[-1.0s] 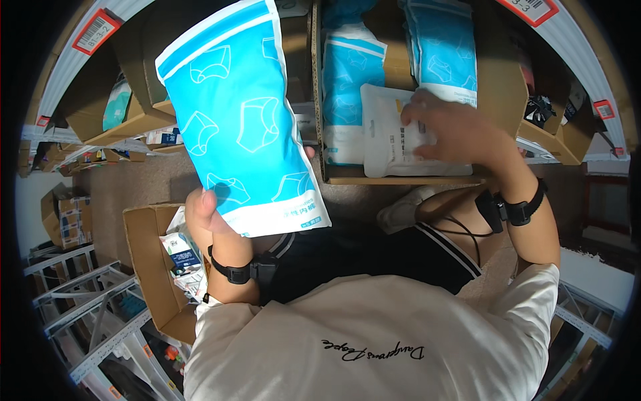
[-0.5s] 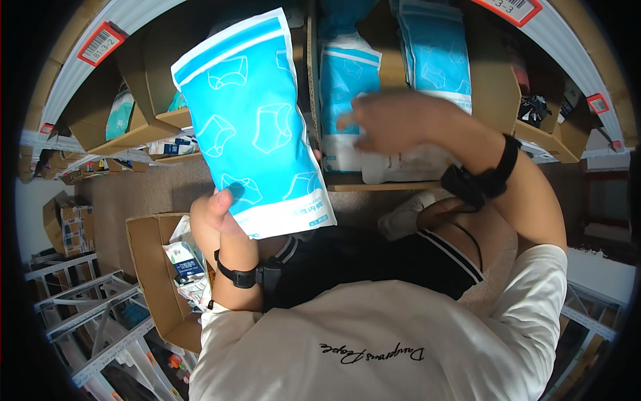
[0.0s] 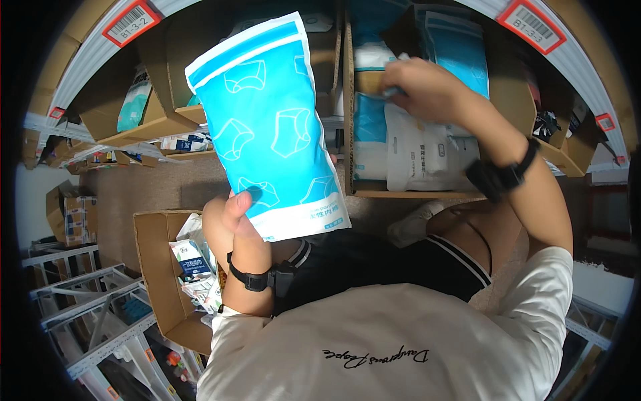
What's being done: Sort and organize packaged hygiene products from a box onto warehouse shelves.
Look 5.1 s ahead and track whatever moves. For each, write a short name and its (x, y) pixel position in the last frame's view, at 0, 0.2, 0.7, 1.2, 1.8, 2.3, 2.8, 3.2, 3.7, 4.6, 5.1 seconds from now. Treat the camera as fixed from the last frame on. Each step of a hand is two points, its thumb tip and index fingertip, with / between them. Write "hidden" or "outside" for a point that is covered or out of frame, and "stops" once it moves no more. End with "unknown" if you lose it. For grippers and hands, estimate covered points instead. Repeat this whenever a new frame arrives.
blue disposable underwear pouch: (268, 130) (274, 129) (278, 122) (277, 127) (457, 185) (484, 77) (390, 33) (422, 40) stops
blue disposable underwear pouch: (372, 130) (377, 138) (363, 136) (363, 136) (370, 118) (376, 103) (385, 108) (399, 103) (376, 106) (382, 103) (382, 103)
white printed pouch: (429, 152) (429, 152) (429, 152) (429, 152) (429, 152) (429, 152) (429, 152) (429, 152) (427, 154) (432, 138) (432, 138)
open cardboard shelf bin: (423, 112) (423, 112) (423, 112) (423, 112) (423, 112) (423, 112) (423, 112) (423, 112) (423, 112) (430, 110) (434, 103)
left hand: (241, 197)/(266, 144) (244, 195)/(273, 142) (230, 183)/(260, 139) (227, 185)/(262, 141) (395, 167)/(386, 111) (399, 88)/(384, 64) (369, 126)/(368, 125) (388, 124)/(394, 99) (387, 107)/(410, 84) (367, 166)/(359, 127) (372, 176)/(360, 123)
right hand: (393, 97)/(387, 93) (417, 135)/(410, 130) (390, 94)/(363, 62) (381, 80)/(365, 45) (427, 121)/(415, 99) (460, 48)/(466, 36) (388, 22)/(388, 21) (416, 59)/(425, 45) (396, 166)/(394, 127) (368, 162)/(365, 145) (422, 181)/(420, 171)

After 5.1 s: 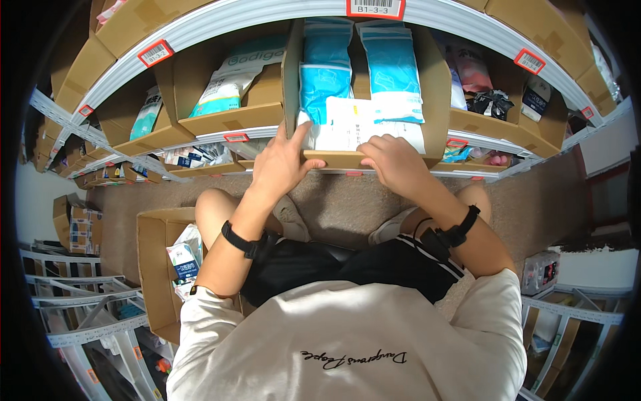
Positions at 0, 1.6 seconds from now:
left hand: (322, 164)/(308, 123) (241, 302)/(238, 298)
right hand: (366, 163)/(363, 156) (232, 284)/(213, 272)

